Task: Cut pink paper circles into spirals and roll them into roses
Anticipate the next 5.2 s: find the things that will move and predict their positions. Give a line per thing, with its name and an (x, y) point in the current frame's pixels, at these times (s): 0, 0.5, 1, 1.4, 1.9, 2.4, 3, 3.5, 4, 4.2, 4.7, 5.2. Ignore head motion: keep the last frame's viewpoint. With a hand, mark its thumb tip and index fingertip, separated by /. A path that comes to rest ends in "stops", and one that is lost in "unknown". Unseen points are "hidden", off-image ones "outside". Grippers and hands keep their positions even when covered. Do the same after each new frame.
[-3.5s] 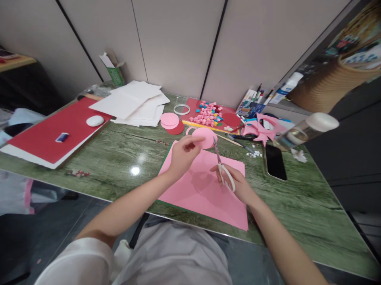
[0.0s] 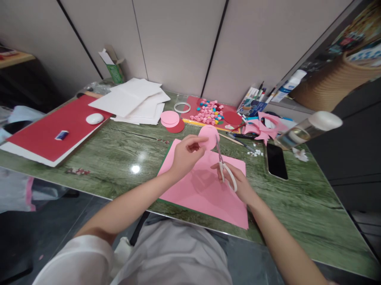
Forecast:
left hand: (205, 148)/(209, 141) (202, 147)/(208, 138) (204, 148)/(207, 138) (204, 149)/(209, 140) (203, 146)/(206, 138) (206, 148)/(208, 140) (200, 146)/(206, 138) (204, 144)/(204, 135) (205, 147)/(206, 137) (204, 146)/(207, 137) (202, 144)/(206, 139) (204, 148)/(208, 141)

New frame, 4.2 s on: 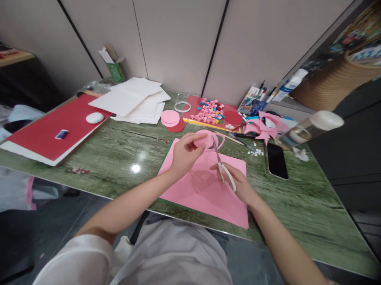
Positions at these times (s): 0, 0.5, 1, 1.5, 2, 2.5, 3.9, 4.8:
pink paper circle: (205, 139) (204, 138) (205, 139) (205, 138) (206, 140) (206, 140) (207, 137) (208, 132)
left hand: (204, 146)/(207, 136) (203, 144)/(206, 139) (204, 148)/(208, 141) (203, 145)/(207, 142) (205, 148)/(208, 142) (204, 148)/(208, 143) (205, 145)/(208, 140) (203, 139)/(199, 129)
right hand: (220, 171)/(212, 169) (221, 174)/(212, 170) (222, 171)/(213, 170) (221, 173)/(212, 170) (221, 171)/(212, 169) (221, 171)/(212, 168) (222, 167)/(213, 168) (222, 164)/(214, 165)

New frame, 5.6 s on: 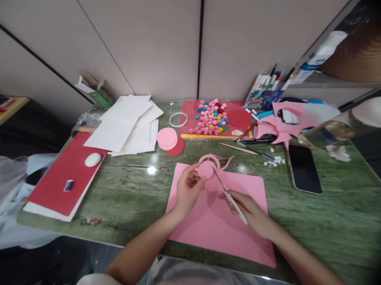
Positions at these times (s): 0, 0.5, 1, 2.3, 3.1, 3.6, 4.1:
white-handled scissors: (227, 194) (229, 195) (231, 197) (232, 198) (234, 197) (240, 199) (234, 200)
pink paper circle: (207, 169) (207, 171) (211, 177) (208, 174) (210, 176) (210, 180) (206, 178)
left hand: (205, 178)/(200, 165) (208, 178)/(204, 166) (211, 184)/(209, 171) (203, 179)/(203, 167) (206, 182)/(207, 170) (205, 183)/(208, 171) (211, 185)/(209, 169)
right hand: (228, 201)/(220, 200) (231, 202)/(222, 199) (234, 205)/(224, 203) (235, 205)/(224, 204) (238, 204)/(227, 203) (244, 207)/(236, 208) (237, 207)/(227, 206)

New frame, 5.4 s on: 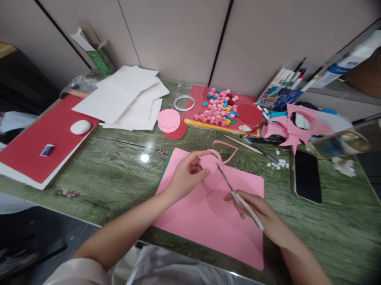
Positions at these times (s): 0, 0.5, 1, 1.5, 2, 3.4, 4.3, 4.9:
left hand: (210, 171)/(211, 154) (211, 173)/(213, 154) (209, 171)/(211, 155) (211, 173)/(214, 157) (211, 174)/(215, 158) (212, 173)/(213, 156) (210, 171)/(213, 159) (208, 173)/(215, 161)

